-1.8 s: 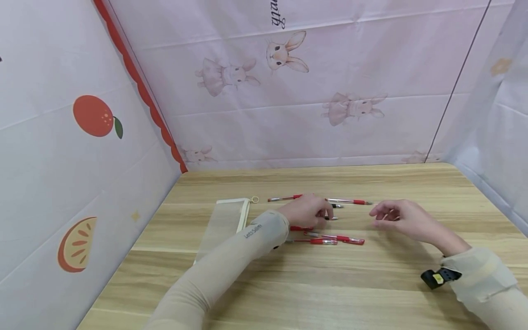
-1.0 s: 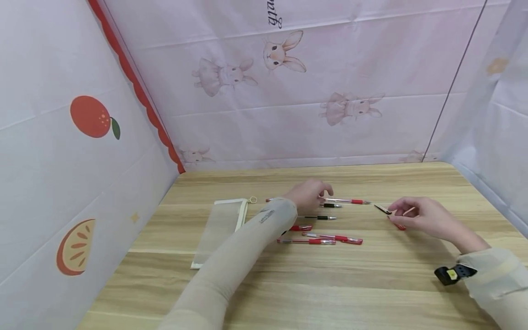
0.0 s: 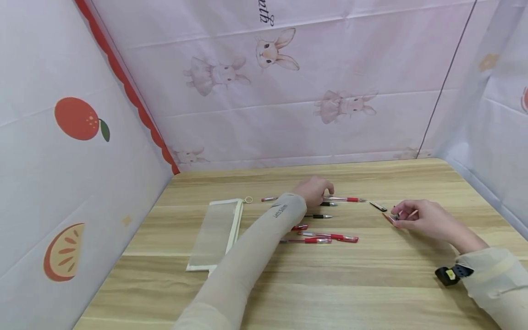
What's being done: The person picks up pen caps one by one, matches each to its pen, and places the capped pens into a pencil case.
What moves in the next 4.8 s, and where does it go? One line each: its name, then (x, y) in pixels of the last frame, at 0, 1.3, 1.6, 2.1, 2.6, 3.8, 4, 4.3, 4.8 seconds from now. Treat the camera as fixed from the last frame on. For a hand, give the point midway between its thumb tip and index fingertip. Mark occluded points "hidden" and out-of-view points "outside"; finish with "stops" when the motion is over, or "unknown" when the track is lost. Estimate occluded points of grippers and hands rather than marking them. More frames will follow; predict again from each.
red gel pen: (342, 199) (342, 199) (341, 199) (335, 195) (326, 192) (314, 201) (313, 203) stops
clear pen cap with red clip: (390, 220) (390, 219) (389, 218) (388, 219) (386, 220) (352, 210) (344, 209) (342, 208) (338, 210)
left hand: (324, 197) (324, 198) (322, 198) (317, 196) (307, 193) (294, 201) (294, 202) stops
right hand: (387, 220) (387, 222) (386, 222) (386, 222) (385, 223) (351, 213) (345, 212) (342, 211) (339, 213)

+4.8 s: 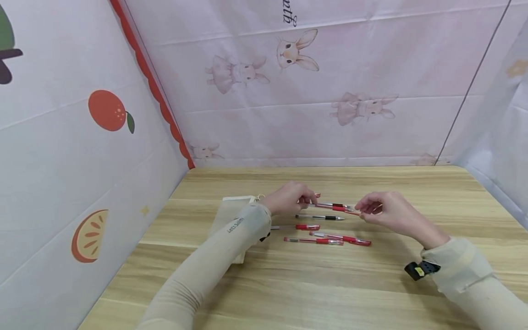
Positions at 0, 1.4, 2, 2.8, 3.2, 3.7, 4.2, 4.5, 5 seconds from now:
red gel pen: (328, 207) (323, 206) (321, 209) (302, 207) stops
clear pen cap with red clip: (353, 212) (341, 209) (338, 210) (321, 208) (316, 210) stops
left hand: (308, 205) (306, 208) (305, 209) (287, 207) (283, 207) (281, 207) (280, 208) (282, 206) (293, 202)
right hand: (354, 214) (342, 210) (340, 212) (346, 210) (355, 210) (367, 211) (377, 209) (381, 208) (388, 208)

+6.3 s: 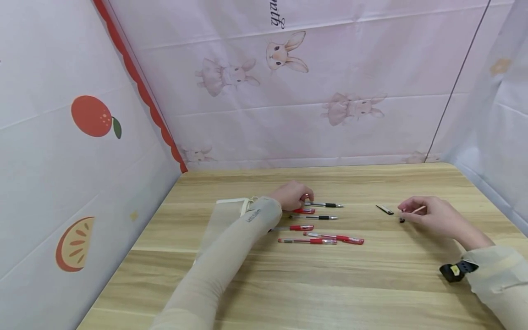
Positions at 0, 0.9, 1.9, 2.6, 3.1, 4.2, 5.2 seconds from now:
black gel pen: (321, 204) (321, 205) (319, 203) (315, 200) (308, 200) (309, 209) (317, 213)
clear pen cap with black clip: (402, 217) (401, 214) (399, 213) (398, 214) (397, 212) (359, 209) (343, 213)
left hand: (304, 202) (304, 203) (302, 203) (298, 201) (292, 202) (288, 210) (297, 212)
right hand: (395, 212) (391, 215) (392, 216) (396, 216) (394, 216) (356, 213) (341, 216)

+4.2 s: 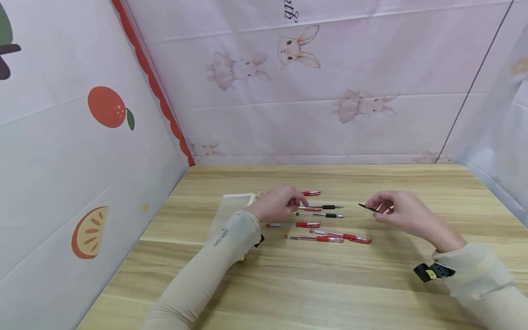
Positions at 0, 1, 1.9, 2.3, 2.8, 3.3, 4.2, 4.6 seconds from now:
black gel pen: (318, 207) (326, 211) (326, 210) (326, 208) stops
clear pen cap with black clip: (369, 208) (352, 212) (348, 211) (348, 208) (350, 205) stops
left hand: (296, 207) (305, 209) (305, 207) (305, 205) (307, 204) stops
right hand: (365, 213) (350, 216) (347, 212) (347, 209) (348, 208) stops

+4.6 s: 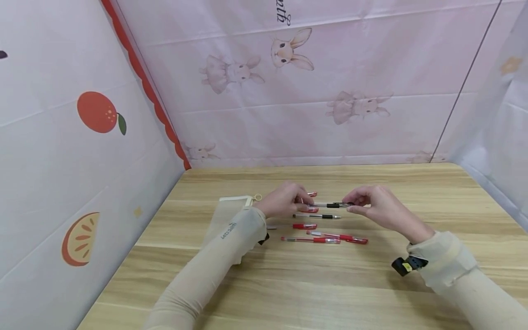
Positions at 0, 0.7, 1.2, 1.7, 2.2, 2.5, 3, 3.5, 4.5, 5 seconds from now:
black gel pen: (322, 205) (312, 201) stops
clear pen cap with black clip: (342, 204) (332, 201) stops
left hand: (306, 207) (299, 201) (298, 202) (298, 203) (298, 204) (298, 203) (301, 209) (299, 215) stops
right hand: (341, 206) (346, 205) (355, 207) (364, 210) (367, 210) (367, 210) (370, 208) (383, 203) (384, 209) (384, 210)

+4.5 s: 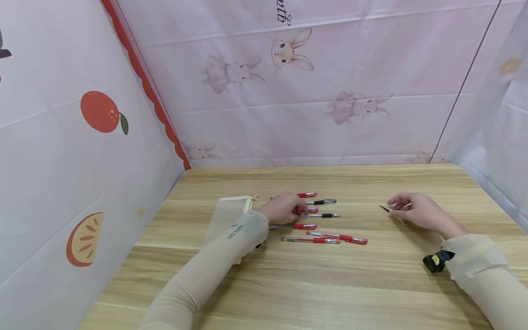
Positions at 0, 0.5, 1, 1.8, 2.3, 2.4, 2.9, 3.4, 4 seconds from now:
clear pen cap with black clip: (388, 209) (388, 209) (387, 210) (386, 209) (386, 209) (386, 209) (382, 209) (374, 209) (364, 210)
left hand: (300, 217) (301, 216) (300, 216) (299, 216) (296, 214) (295, 214) (292, 212) stops
right hand: (384, 209) (384, 210) (385, 210) (384, 210) (384, 210) (383, 211) (379, 211) (371, 211) (361, 212)

